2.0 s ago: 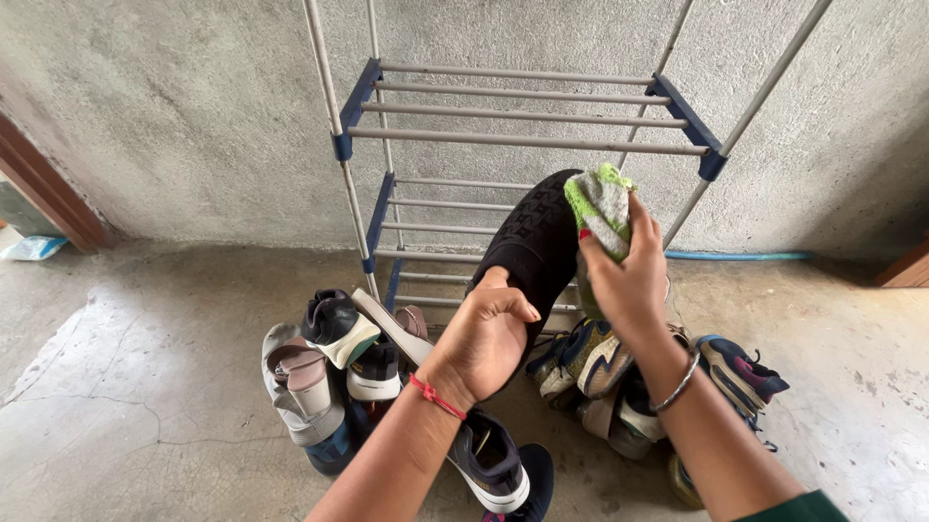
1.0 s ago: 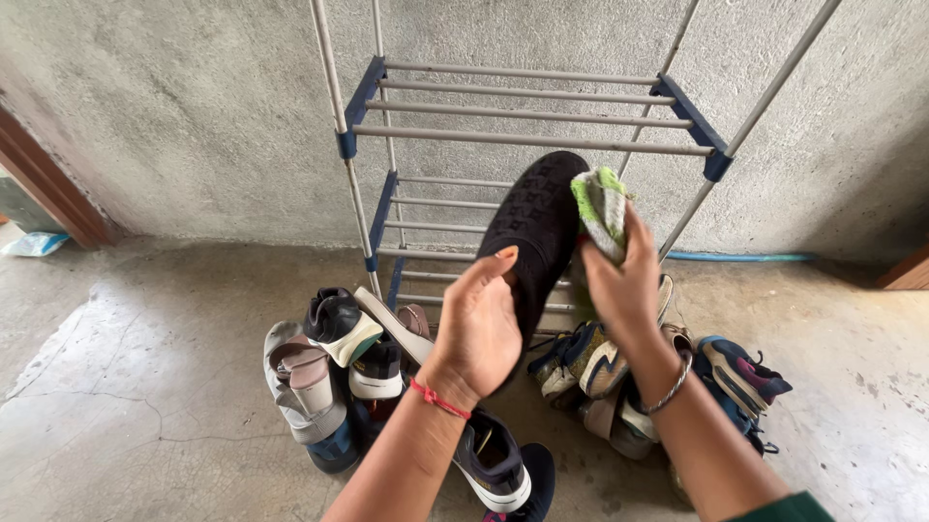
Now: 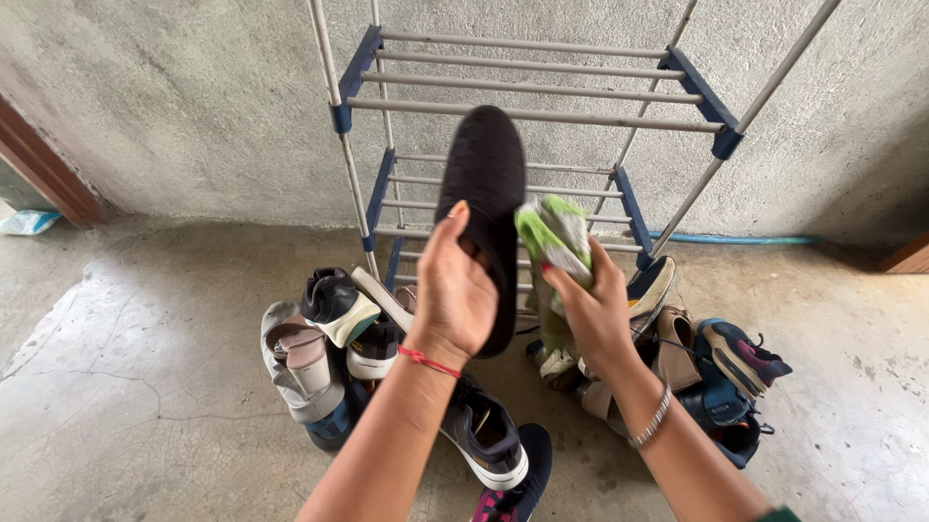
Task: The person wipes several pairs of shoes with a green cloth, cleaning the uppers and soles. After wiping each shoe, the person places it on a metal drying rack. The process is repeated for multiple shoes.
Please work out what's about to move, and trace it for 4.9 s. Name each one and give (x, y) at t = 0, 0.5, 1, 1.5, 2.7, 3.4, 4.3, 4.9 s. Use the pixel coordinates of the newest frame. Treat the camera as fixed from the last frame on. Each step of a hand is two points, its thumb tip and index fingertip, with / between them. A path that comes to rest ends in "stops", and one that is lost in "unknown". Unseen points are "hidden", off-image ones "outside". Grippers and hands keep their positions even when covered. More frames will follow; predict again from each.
green and grey cloth: (556, 246) (547, 257) (527, 257) (508, 258) outside outside outside (573, 128)
black slip-on shoe: (483, 210) (463, 146) (440, 179) (453, 158) outside outside outside outside
left hand: (469, 211)/(478, 207) (471, 155)/(479, 151) (466, 196)/(440, 193) (464, 155)/(441, 132) outside outside outside (462, 153)/(469, 120)
right hand: (547, 277)/(568, 236) (504, 292)/(573, 238) (538, 302)/(526, 252) (541, 298)/(502, 246) outside outside outside (580, 158)/(580, 94)

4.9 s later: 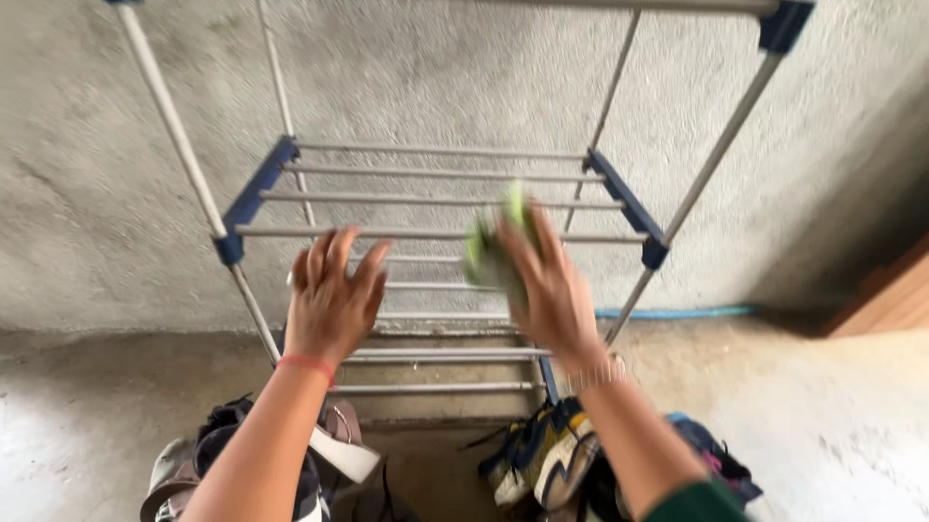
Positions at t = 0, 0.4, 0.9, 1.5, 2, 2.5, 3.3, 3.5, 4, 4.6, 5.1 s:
green and grey cloth: (496, 246) (574, 468) (578, 484) (638, 450) (653, 333) (581, 318) (511, 340) (480, 312) (501, 373) (385, 377) (351, 394)
navy sneaker with yellow accents: (549, 432) (549, 432) (582, 409) (565, 435) (498, 449) (444, 500) (374, 426) (334, 436) (289, 515) outside outside
left hand: (381, 276)/(385, 243) (433, 444)/(422, 429) (552, 456)/(522, 434) (504, 491)/(497, 457) (451, 441)/(407, 375) (391, 365)/(437, 366) (398, 347)/(425, 332) (425, 358)/(430, 349) (398, 431)/(417, 410) (324, 451)/(348, 440) (338, 474)/(336, 475)
right hand: (510, 272)/(497, 218) (586, 518)/(582, 442) (575, 494)/(599, 459) (621, 430)/(641, 433) (600, 345)/(626, 326) (549, 329)/(580, 303) (521, 380)/(506, 320) (509, 366)/(476, 301) (529, 427)/(485, 359) (433, 418)/(355, 379) (409, 450)/(332, 383)

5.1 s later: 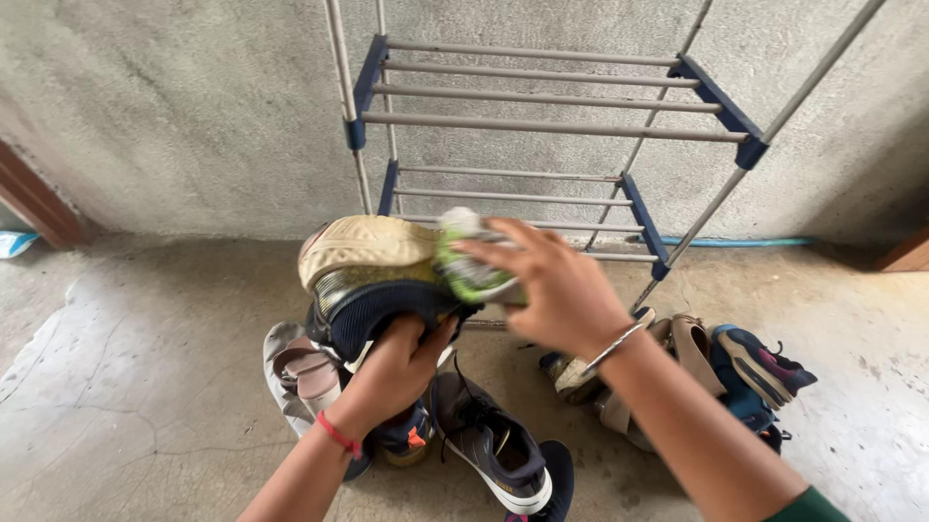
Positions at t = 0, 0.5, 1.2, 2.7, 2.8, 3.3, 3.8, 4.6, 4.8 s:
green and grey cloth: (472, 258) (436, 279) (456, 297) (431, 265) (392, 295) (416, 271) (466, 239) (460, 285) (507, 276)
navy sneaker with yellow accents: (392, 278) (390, 301) (392, 300) (385, 306) (385, 314) (371, 302) (381, 276) (397, 313) (416, 319)
left hand: (455, 329)/(448, 334) (467, 355)/(464, 355) (438, 370)/(437, 367) (442, 368)/(442, 370) (443, 370)/(443, 368) (428, 360)/(423, 360) (425, 329)/(418, 334) (446, 348)/(441, 349) (444, 344)/(457, 334)
right hand: (520, 309)/(457, 246) (498, 331)/(426, 288) (492, 347)/(436, 299) (486, 326)/(419, 267) (454, 342)/(378, 312) (469, 325)/(401, 268) (511, 296)/(458, 219) (510, 326)/(445, 278) (545, 318)/(491, 261)

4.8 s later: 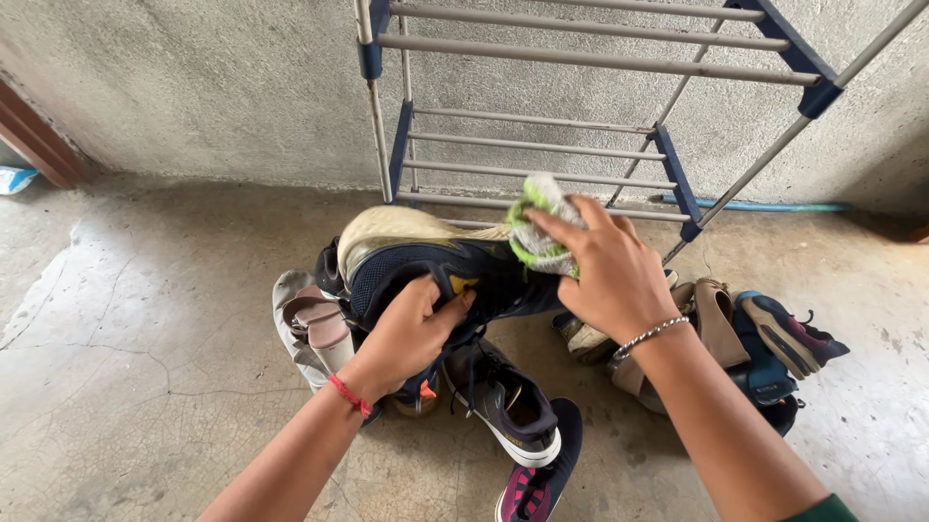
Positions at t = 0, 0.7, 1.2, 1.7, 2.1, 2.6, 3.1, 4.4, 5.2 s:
green and grey cloth: (543, 226) (525, 207) (585, 211) (559, 210) (604, 222) (608, 244) (595, 232) (598, 191) (533, 275)
navy sneaker with yellow accents: (443, 268) (443, 276) (469, 262) (440, 265) (449, 256) (458, 252) (481, 282) (495, 259) (491, 235)
left hand: (473, 295)/(486, 286) (446, 263)/(464, 257) (439, 258)/(455, 256) (458, 286)/(471, 266) (474, 302)/(460, 318) (483, 293)/(471, 292) (473, 275)/(488, 279) (501, 308)/(495, 253) (454, 264)/(459, 251)
right hand: (581, 274)/(527, 209) (551, 271)/(519, 198) (591, 273)/(581, 190) (560, 272)/(547, 195) (607, 266)/(592, 193) (633, 285)/(604, 230) (605, 285)/(580, 220) (587, 246)/(598, 177) (532, 334)/(527, 261)

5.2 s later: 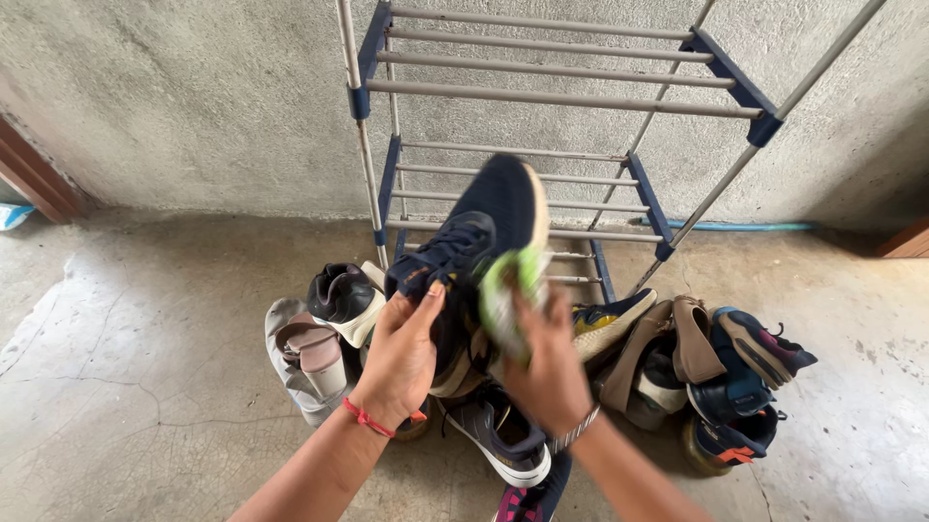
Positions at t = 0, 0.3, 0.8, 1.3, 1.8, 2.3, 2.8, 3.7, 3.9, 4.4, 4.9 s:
green and grey cloth: (512, 297) (554, 249) (536, 305) (463, 302) (453, 268) (452, 251) (478, 219) (518, 282) (497, 239) (501, 287) (467, 272)
navy sneaker with yellow accents: (472, 261) (459, 271) (460, 255) (453, 241) (462, 242) (468, 241) (457, 264) (458, 256) (437, 228) (393, 231) (414, 214)
left hand: (437, 289)/(442, 277) (427, 289)/(430, 282) (425, 278)/(423, 268) (424, 280)/(430, 257) (450, 307)/(442, 269) (451, 313)/(442, 262) (448, 321)/(446, 270) (440, 296)/(429, 250) (482, 324)/(459, 265) (441, 306)/(414, 244) (438, 295)/(431, 260)
right hand: (515, 353)/(507, 284) (544, 287)/(554, 223) (543, 349)/(534, 284) (487, 353)/(456, 285) (500, 325)/(432, 264) (484, 307)/(435, 242) (521, 268)/(474, 205) (521, 335)/(510, 254) (502, 290)/(491, 220) (503, 327)/(499, 265) (486, 325)/(461, 253)

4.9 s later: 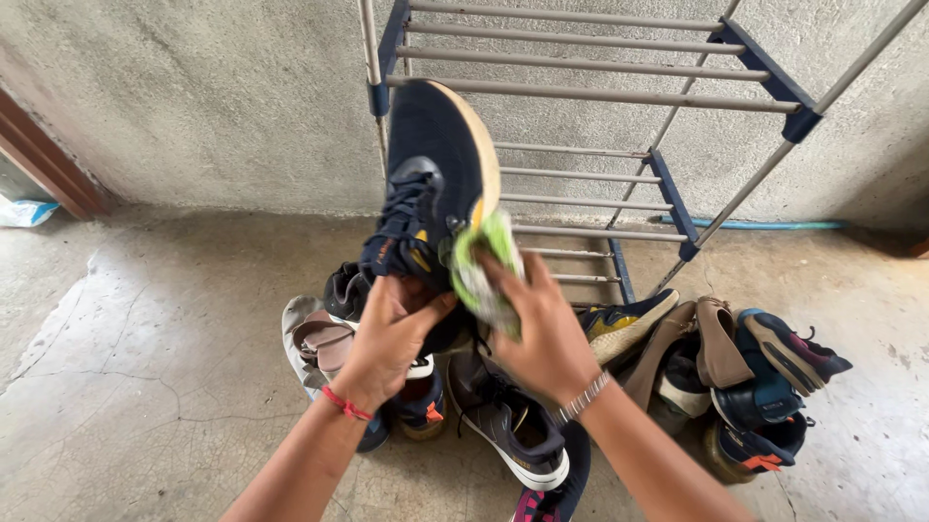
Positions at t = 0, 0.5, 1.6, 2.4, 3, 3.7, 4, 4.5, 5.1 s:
green and grey cloth: (486, 270) (522, 226) (468, 234) (505, 293) (531, 312) (522, 288) (498, 225) (487, 295) (506, 263)
navy sneaker with yellow accents: (433, 210) (444, 197) (436, 225) (410, 212) (439, 269) (419, 251) (431, 266) (439, 269) (453, 275)
left hand: (457, 293)/(449, 257) (458, 289)/(446, 252) (471, 318)/(452, 256) (433, 284)/(414, 235) (470, 317)/(465, 264) (463, 309)/(454, 246) (494, 329)/(481, 251) (478, 321)/(460, 250) (459, 282)/(476, 258)
right hand: (505, 324)/(481, 250) (540, 288)/(522, 199) (498, 297)/(471, 237) (509, 347)/(499, 279) (533, 356)/(520, 295) (544, 346)/(511, 271) (527, 288)/(493, 209) (508, 352)/(478, 289) (523, 319)/(502, 259)

